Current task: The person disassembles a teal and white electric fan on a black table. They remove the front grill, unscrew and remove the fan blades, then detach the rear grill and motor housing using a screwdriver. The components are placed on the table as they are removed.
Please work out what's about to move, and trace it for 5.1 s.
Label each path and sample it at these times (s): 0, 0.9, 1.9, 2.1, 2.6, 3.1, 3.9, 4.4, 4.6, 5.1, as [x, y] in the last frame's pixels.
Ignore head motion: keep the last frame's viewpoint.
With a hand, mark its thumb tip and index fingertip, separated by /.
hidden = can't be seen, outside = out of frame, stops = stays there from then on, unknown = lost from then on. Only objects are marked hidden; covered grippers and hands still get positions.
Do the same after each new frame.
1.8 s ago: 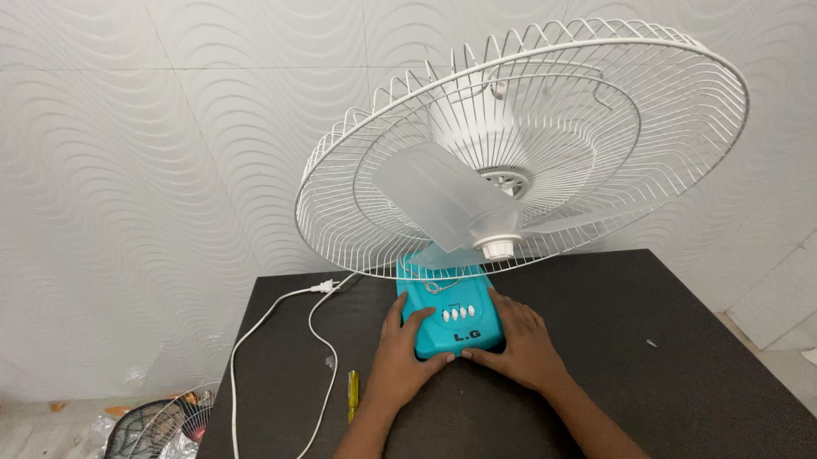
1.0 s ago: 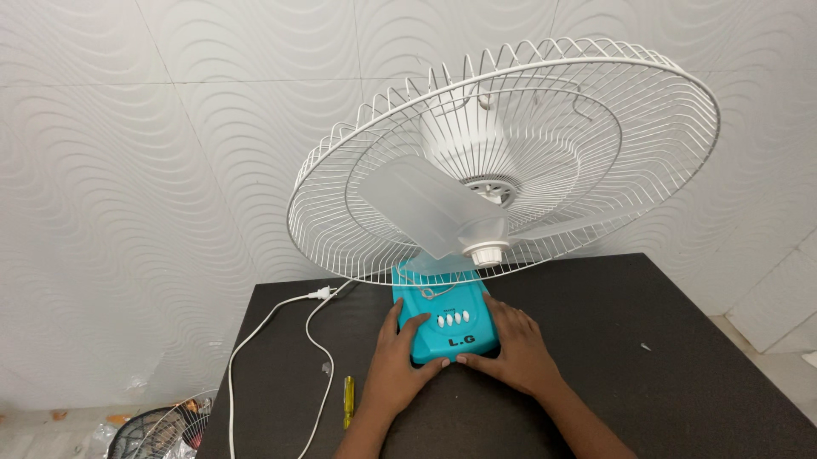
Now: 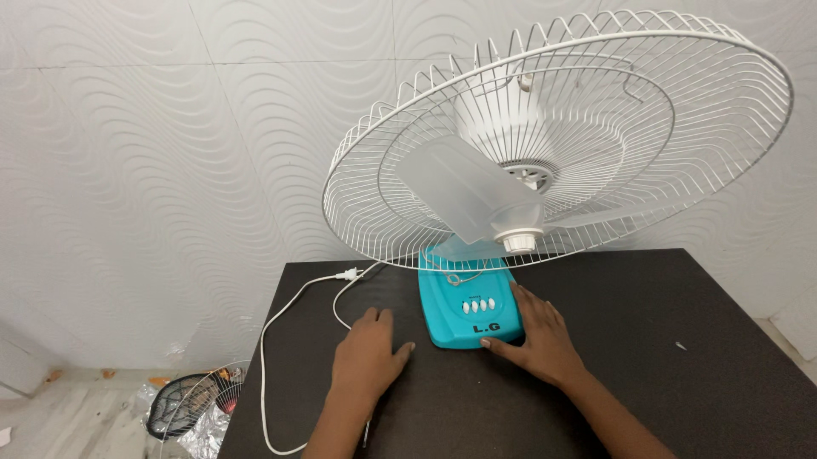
yellow-handled screwdriver: [366, 427] [475, 316] [486, 328] [493, 321] [496, 303] [495, 302] [506, 296] [579, 260] [577, 274] [574, 264]
left hand: [410, 350]/[387, 329] [455, 286]/[458, 287] [465, 304]/[469, 301] [464, 311]/[470, 301] [483, 342]/[483, 303] [482, 340]/[478, 307] [482, 337]/[459, 290] [438, 288]/[387, 261] [374, 238]/[331, 215] [369, 247]/[338, 237]
right hand: [483, 344]/[516, 284] [469, 347]/[475, 300] [475, 330]/[470, 310] [484, 324]/[479, 311] [492, 311]/[486, 288] [493, 312]/[487, 289] [503, 302]/[494, 287] [560, 262]/[558, 262] [544, 263]/[550, 264] [523, 254]/[545, 244]

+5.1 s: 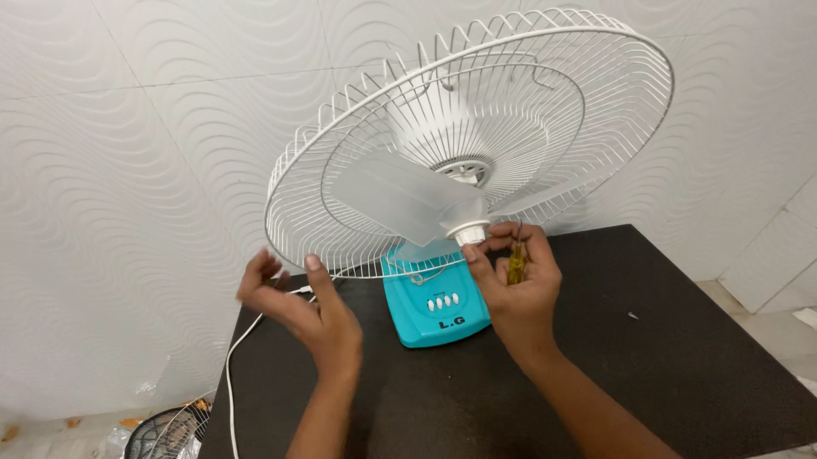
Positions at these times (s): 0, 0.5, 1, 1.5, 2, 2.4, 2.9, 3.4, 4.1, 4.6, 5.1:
teal and white electric fan: [456, 186] [456, 189] [454, 190] [453, 186] [453, 187] [455, 192] [453, 191] [431, 186] [434, 192] [437, 207] [396, 250]
yellow-handled screwdriver: [517, 258] [512, 250] [502, 254] [505, 245] [484, 248] [481, 237] [492, 284] [528, 183] [525, 237] [538, 253] [515, 199]
left hand: [311, 264]/[280, 256] [442, 240]/[425, 221] [444, 230]/[436, 224] [441, 229]/[432, 228] [441, 231]/[430, 227] [447, 234]/[435, 228] [306, 227]/[233, 185] [265, 239]/[306, 232] [281, 272]/[327, 264] [281, 282]/[332, 277] [327, 344]/[358, 336]
right hand: [471, 252]/[491, 239] [466, 239]/[470, 239] [460, 243]/[460, 254] [457, 238]/[465, 251] [461, 235]/[451, 260] [471, 236]/[462, 270] [450, 284]/[478, 252] [480, 180]/[492, 162] [493, 221]/[489, 230] [511, 235]/[512, 232] [491, 198]/[494, 202]

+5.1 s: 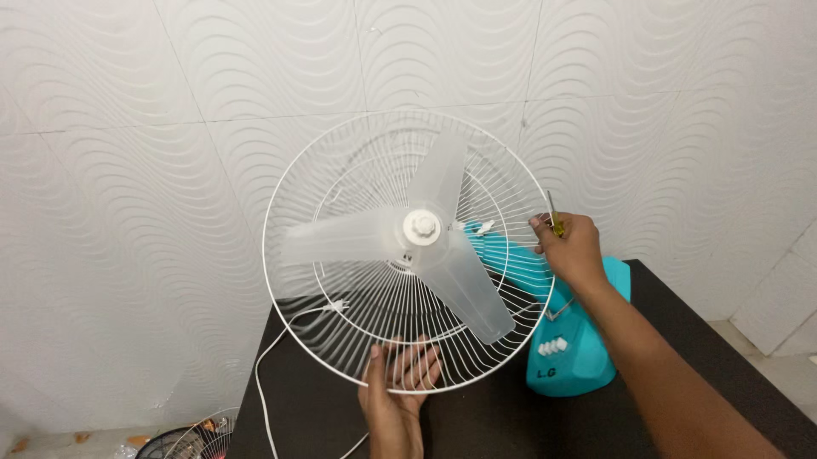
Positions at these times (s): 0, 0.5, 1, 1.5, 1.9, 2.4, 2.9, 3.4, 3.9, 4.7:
teal and white electric fan: [440, 261] [466, 284] [467, 290] [458, 286] stops
yellow-handled screwdriver: [555, 222] [549, 221] [503, 275] [501, 276] [498, 277] [459, 302] [446, 299] [428, 280] [431, 273] [433, 293]
white round blade cap: [421, 227] [421, 227] [421, 227] [421, 227] [421, 227] [423, 287] [419, 287] [425, 280] hidden hidden
translucent three-blade propeller: [420, 233] [420, 233] [442, 275] [445, 308] [437, 309] [420, 291] [417, 288] [421, 283] [424, 285] [435, 290]
left hand: [372, 344]/[397, 341] [403, 375]/[389, 365] [412, 395]/[369, 371] [445, 329]/[418, 281] [411, 324]/[416, 286] [413, 335]/[417, 307] [414, 336]/[417, 310] [413, 339]/[417, 311] [409, 333]/[413, 308] [391, 310]/[397, 268]
right hand: [531, 220]/[533, 224] [533, 229]/[541, 233] [479, 274]/[489, 255] [472, 291]/[477, 274] [467, 278]/[491, 265] [430, 296]/[449, 270] [427, 288]/[439, 268] [416, 275]/[441, 270] [426, 263]/[451, 280] [422, 278]/[454, 277]

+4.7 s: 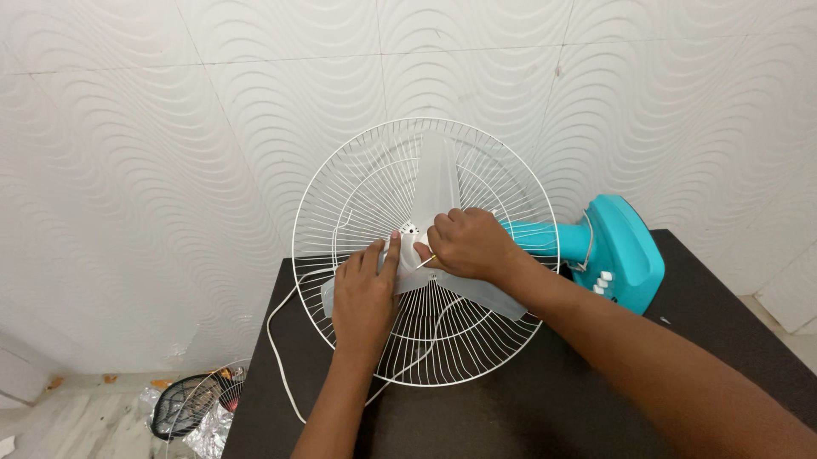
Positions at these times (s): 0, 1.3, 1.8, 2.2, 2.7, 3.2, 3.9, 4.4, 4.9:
yellow-handled screwdriver: [430, 259] [427, 240] [429, 244] [431, 239] [470, 269] [457, 264] [465, 266] [457, 274] [454, 275]
left hand: [388, 276]/[394, 234] [398, 291]/[390, 249] [398, 293]/[388, 250] [404, 292]/[388, 251] [442, 276]/[422, 236] [436, 276]/[411, 246] [445, 285]/[407, 243] [446, 290]/[416, 246] [438, 298]/[415, 245]
right hand: [418, 245]/[451, 243] [419, 236]/[444, 250] [415, 246]/[447, 241] [417, 229]/[446, 251] [436, 262]/[433, 234] [428, 257]/[427, 229] [428, 258]/[436, 237] [422, 266]/[448, 234] [420, 269]/[438, 243]

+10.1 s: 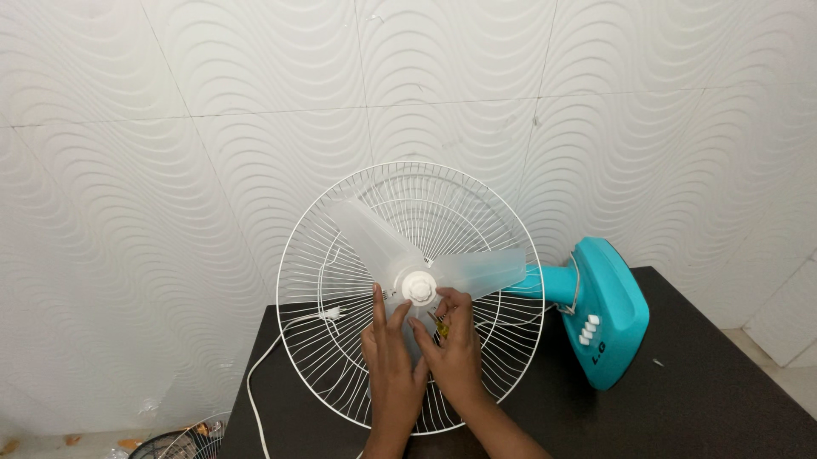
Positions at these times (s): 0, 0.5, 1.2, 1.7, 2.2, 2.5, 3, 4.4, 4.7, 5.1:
yellow-handled screwdriver: [442, 328] [441, 329] [439, 330] [438, 329] [439, 330] [437, 330] [436, 332] [513, 328] [558, 348] [665, 339]
white round blade cap: [419, 288] [418, 288] [417, 287] [417, 286] [417, 286] [417, 286] [415, 298] [477, 313] [523, 324] [640, 294]
left hand: [433, 345]/[407, 299] [433, 347]/[409, 304] [429, 346]/[401, 294] [426, 344]/[404, 295] [429, 345]/[404, 294] [428, 345]/[402, 296] [428, 345]/[403, 293] [474, 337]/[470, 320] [506, 350]/[506, 322] [485, 386]/[496, 339]
right hand: [413, 321]/[438, 290] [413, 322]/[438, 287] [412, 321]/[437, 289] [412, 320]/[436, 284] [411, 321]/[437, 285] [411, 319]/[434, 291] [411, 322]/[420, 283] [481, 317]/[481, 288] [519, 347]/[519, 312] [626, 313]/[640, 285]

